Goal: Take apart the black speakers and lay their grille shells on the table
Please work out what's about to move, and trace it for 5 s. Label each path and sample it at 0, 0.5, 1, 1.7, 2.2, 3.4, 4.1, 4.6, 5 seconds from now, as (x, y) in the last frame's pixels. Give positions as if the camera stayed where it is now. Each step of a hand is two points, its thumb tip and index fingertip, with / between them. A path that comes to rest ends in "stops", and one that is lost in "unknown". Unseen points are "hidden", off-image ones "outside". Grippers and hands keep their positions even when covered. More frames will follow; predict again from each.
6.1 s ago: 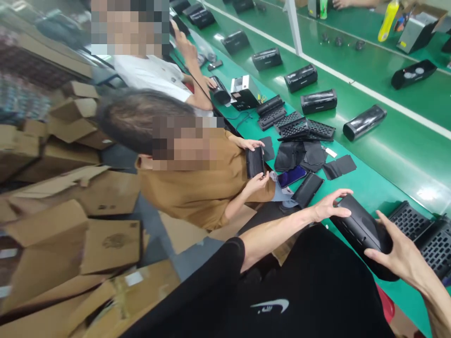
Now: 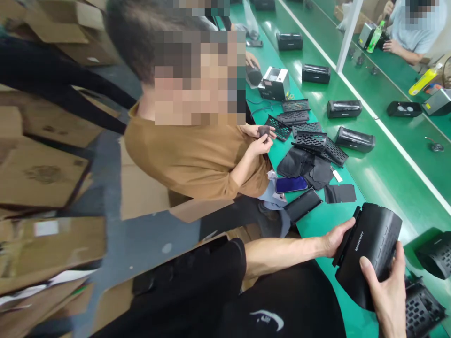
black cylindrical speaker: (370, 253) (367, 249) (375, 226) (415, 260) (394, 259) (373, 281) (353, 284) (346, 281) (349, 279)
right hand: (362, 254)/(399, 243) (363, 247)/(397, 237) (354, 249)/(401, 256) (405, 289)/(444, 271) (374, 272)/(412, 251) (368, 309)/(387, 288) (362, 302)/(365, 288) (364, 294)/(357, 288) (363, 299)/(358, 289)

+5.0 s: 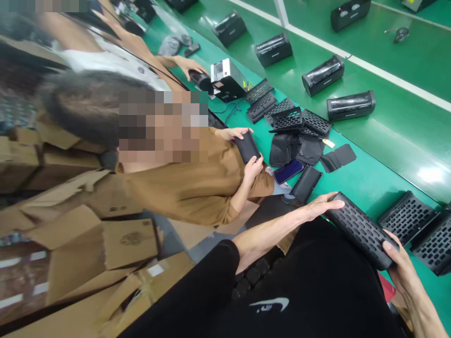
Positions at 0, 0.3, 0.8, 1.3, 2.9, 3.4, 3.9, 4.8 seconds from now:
black cylindrical speaker: (362, 230) (364, 228) (430, 139) (434, 154) stops
black cylindrical speaker: (350, 105) (350, 105) (350, 105) (350, 105) hidden hidden (425, 243) (428, 230)
black perforated grille shell: (306, 184) (306, 184) (306, 184) (305, 177) (347, 211) (352, 216) (356, 210) (354, 198)
left hand: (343, 206)/(346, 198) (340, 211)/(340, 189) (296, 178)/(297, 177) (304, 181)/(306, 182) (341, 177)/(372, 191) (346, 178)/(372, 201) (354, 181)/(381, 201) (349, 173)/(388, 195)
right hand: (384, 240)/(381, 233) (387, 237)/(383, 229) (438, 150)/(426, 150) (384, 141)/(379, 147) unknown

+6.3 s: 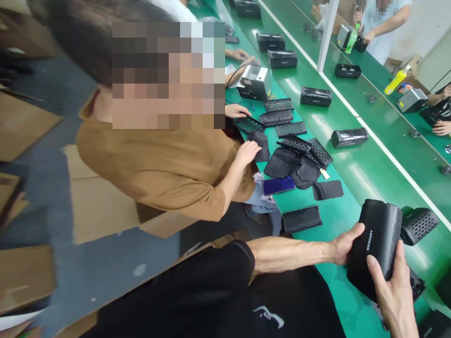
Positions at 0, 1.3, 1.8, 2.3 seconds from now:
black cylindrical speaker: (374, 246) (388, 253) (367, 246) (374, 257)
left hand: (366, 228)/(385, 235) (348, 226)/(359, 211) (357, 259)/(368, 212) (347, 253)/(353, 210)
right hand: (370, 251)/(399, 242) (376, 276)/(402, 254) (378, 267)/(389, 238) (383, 286)/(409, 257)

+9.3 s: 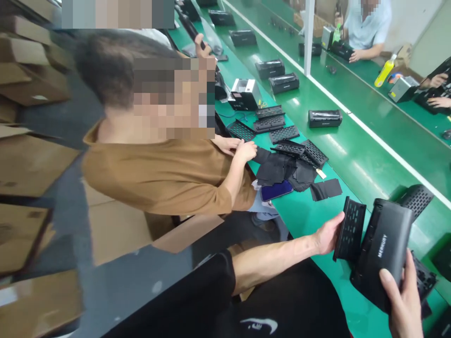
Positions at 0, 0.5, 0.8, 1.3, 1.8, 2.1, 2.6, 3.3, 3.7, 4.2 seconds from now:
black cylindrical speaker: (384, 252) (373, 234) (369, 233) (369, 225) (378, 239) (371, 244) (389, 238) (367, 253) (347, 254) (338, 258)
left hand: (342, 212)/(357, 225) (355, 211)/(369, 220) unknown
right hand: (383, 265)/(402, 252) (367, 244)/(399, 231) (361, 243)/(393, 229) (368, 251)/(413, 237) (381, 272)/(405, 255) (383, 274)/(400, 252) (356, 255)/(381, 232) (381, 289)/(403, 253) (375, 264)/(371, 255) (359, 266)/(361, 261)

